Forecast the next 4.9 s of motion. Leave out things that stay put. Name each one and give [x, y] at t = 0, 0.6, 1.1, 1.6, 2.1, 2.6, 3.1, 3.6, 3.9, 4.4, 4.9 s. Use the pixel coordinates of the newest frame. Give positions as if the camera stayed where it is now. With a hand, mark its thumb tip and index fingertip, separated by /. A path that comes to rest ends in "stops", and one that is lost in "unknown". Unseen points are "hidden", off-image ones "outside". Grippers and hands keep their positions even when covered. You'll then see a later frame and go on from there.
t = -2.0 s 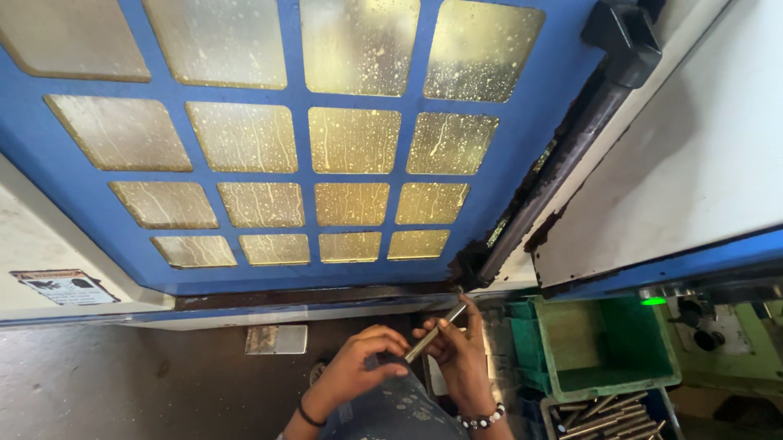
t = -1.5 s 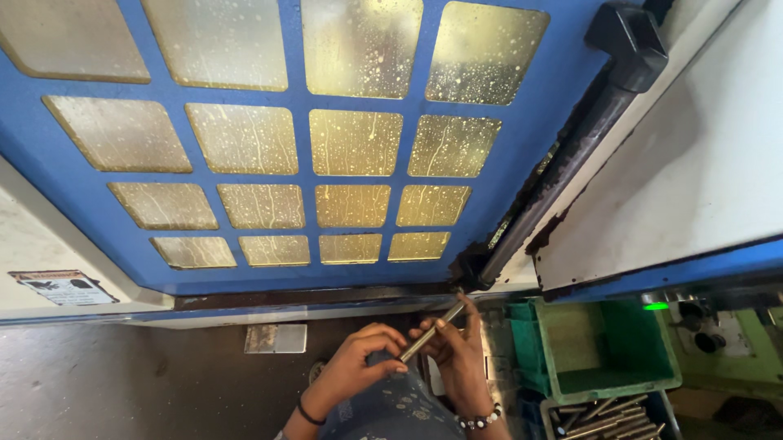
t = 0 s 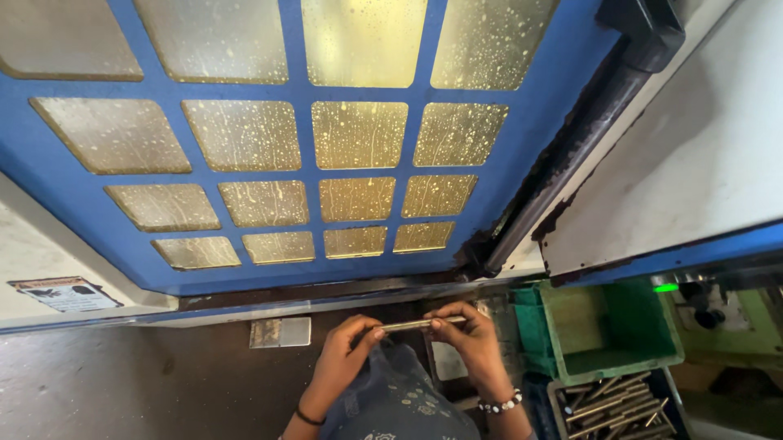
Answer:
metal rod: [422, 324] [387, 348] [370, 367] [396, 348] [434, 337] [448, 325] [454, 319] [449, 323] [447, 325] [444, 326] [443, 329]
left hand: [380, 331]/[380, 329] [356, 347]/[355, 343] [352, 363]/[345, 358] [368, 351]/[364, 345] [398, 345]/[402, 341] [401, 320]/[401, 320] [403, 316]/[404, 316] [402, 315]/[405, 317] [402, 314]/[406, 316] [377, 302]/[381, 294] [374, 301]/[382, 296]
right hand: [435, 323]/[437, 314] [414, 352]/[411, 345] [366, 384]/[362, 364] [389, 367]/[387, 350] [430, 343]/[437, 323] [445, 327]/[476, 285] [463, 314]/[482, 287] [453, 321]/[474, 288] [452, 324]/[474, 291] [448, 324]/[473, 288] [446, 328]/[471, 291]

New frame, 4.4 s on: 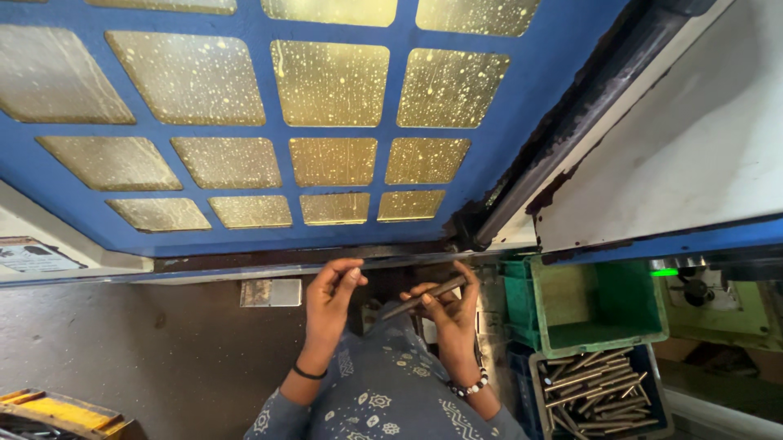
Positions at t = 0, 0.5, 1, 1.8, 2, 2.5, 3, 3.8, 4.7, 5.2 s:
metal rod: [422, 298] [421, 301] [420, 305] [418, 299] [418, 299] [422, 301] [440, 299] [438, 278] [424, 305] [425, 308]
left hand: [355, 272]/[360, 263] [351, 270]/[361, 265] [353, 274]/[362, 268] [351, 269]/[358, 263] [348, 267]/[358, 262] [393, 267]/[395, 260] [498, 234]/[485, 222] [503, 229]/[501, 217] [504, 232]/[497, 226] [503, 233]/[497, 225]
right hand: [427, 296]/[455, 261] [425, 300]/[453, 264] [424, 304]/[450, 267] [420, 297]/[446, 262] [417, 299]/[447, 263] [420, 302]/[457, 272] [424, 307]/[461, 285] [429, 290]/[458, 260] [420, 311]/[448, 275] [422, 312]/[449, 276]

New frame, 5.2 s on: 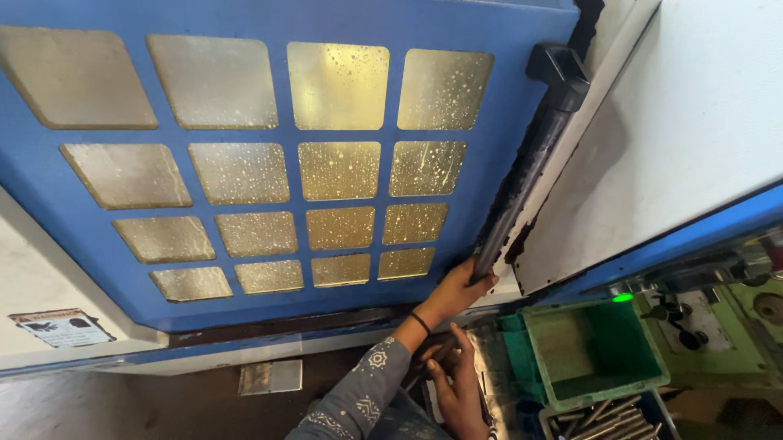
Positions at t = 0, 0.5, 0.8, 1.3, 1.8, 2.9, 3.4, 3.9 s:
metal rod: [432, 361] [434, 362] [433, 363] [449, 328] [450, 297] [433, 270] stops
blue sliding machine door with window grid and black handle: [297, 207] [300, 205] [299, 206] [306, 202] [314, 200] [280, 215] [289, 207] [296, 204]
left hand: [496, 281]/[489, 275] [498, 280]/[490, 275] [496, 282]/[490, 276] [495, 283]/[494, 273] [495, 281]/[497, 270] [467, 293]/[462, 283] [491, 294]/[488, 276] [494, 294]/[492, 275]
right hand: [429, 365]/[452, 325] [432, 366]/[452, 326] [432, 367]/[452, 325] [452, 324]/[485, 283] [451, 296]/[494, 266] [427, 277]/[455, 260] [428, 278]/[452, 260] [434, 280]/[458, 261]

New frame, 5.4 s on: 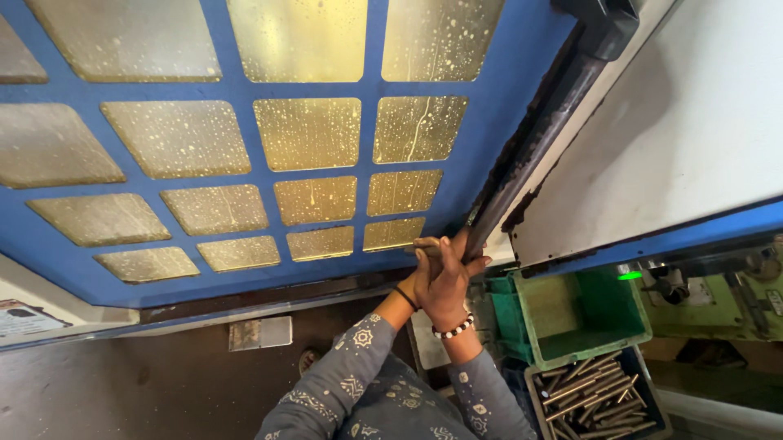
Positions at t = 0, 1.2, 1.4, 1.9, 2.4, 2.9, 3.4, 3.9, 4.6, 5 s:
metal rod: [426, 249] [426, 247] [428, 246] [433, 245] [459, 244] [463, 242] [460, 244] [458, 243] stops
left hand: [485, 271]/[478, 247] [489, 269]/[482, 244] [488, 266]/[479, 242] [489, 265]/[485, 249] [472, 270]/[479, 259] [463, 269]/[467, 246] stops
right hand: [420, 253]/[443, 238] [421, 251]/[445, 234] [423, 251]/[448, 232] [426, 249]/[454, 229] [456, 244]/[503, 222] [461, 243]/[505, 219] [458, 246]/[500, 223] [455, 245]/[497, 223] stops

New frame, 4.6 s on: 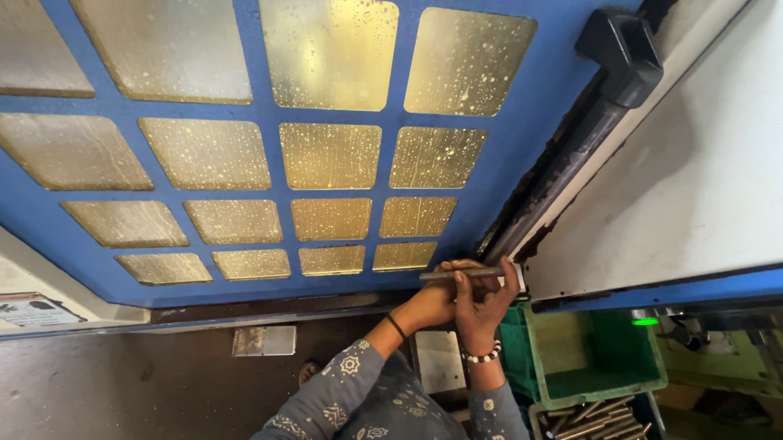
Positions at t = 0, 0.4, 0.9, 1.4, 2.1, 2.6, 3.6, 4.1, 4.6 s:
metal rod: [461, 274] [461, 272] [475, 279] [517, 309] [488, 291] [503, 327] [505, 307] [493, 297] [491, 296]
left hand: [475, 296]/[480, 281] [471, 300]/[481, 277] [484, 299]/[486, 285] [482, 296]/[478, 264] [478, 296]/[480, 271] [482, 291]/[474, 270] [483, 294]/[475, 275] stops
right hand: [459, 275]/[502, 255] [459, 274]/[503, 254] [476, 279]/[526, 260] [519, 307]/[571, 290] [494, 282]/[521, 252] [510, 313]/[520, 291] [496, 316]/[499, 295] [486, 306]/[491, 285] [484, 304]/[485, 285]

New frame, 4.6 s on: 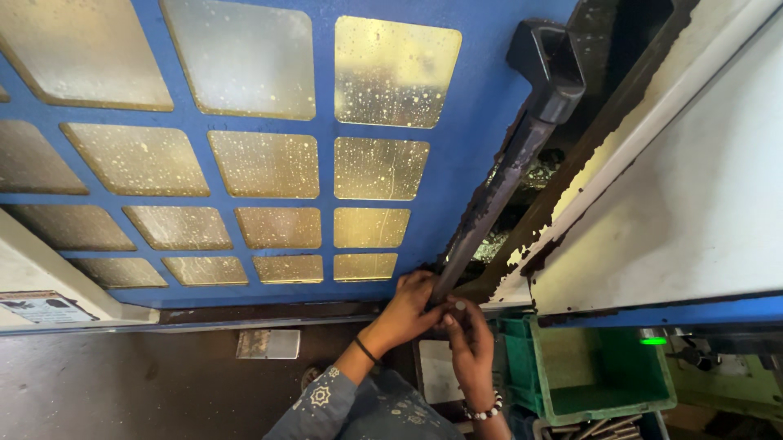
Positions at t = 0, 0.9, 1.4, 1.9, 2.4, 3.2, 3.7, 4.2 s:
metal rod: [456, 310] [457, 310] [458, 311] [458, 310] [459, 311] [457, 331] [462, 333] [463, 320]
blue sliding machine door with window grid and black handle: [223, 202] [218, 202] [218, 204] [216, 202] [221, 201] [225, 198] [222, 196] [233, 190]
right hand: [449, 319]/[452, 299] [448, 319]/[452, 299] [449, 320]/[453, 300] [449, 320]/[454, 302] [449, 320]/[456, 302] [444, 336]/[452, 318] [451, 339]/[458, 321] [453, 326]/[457, 307]

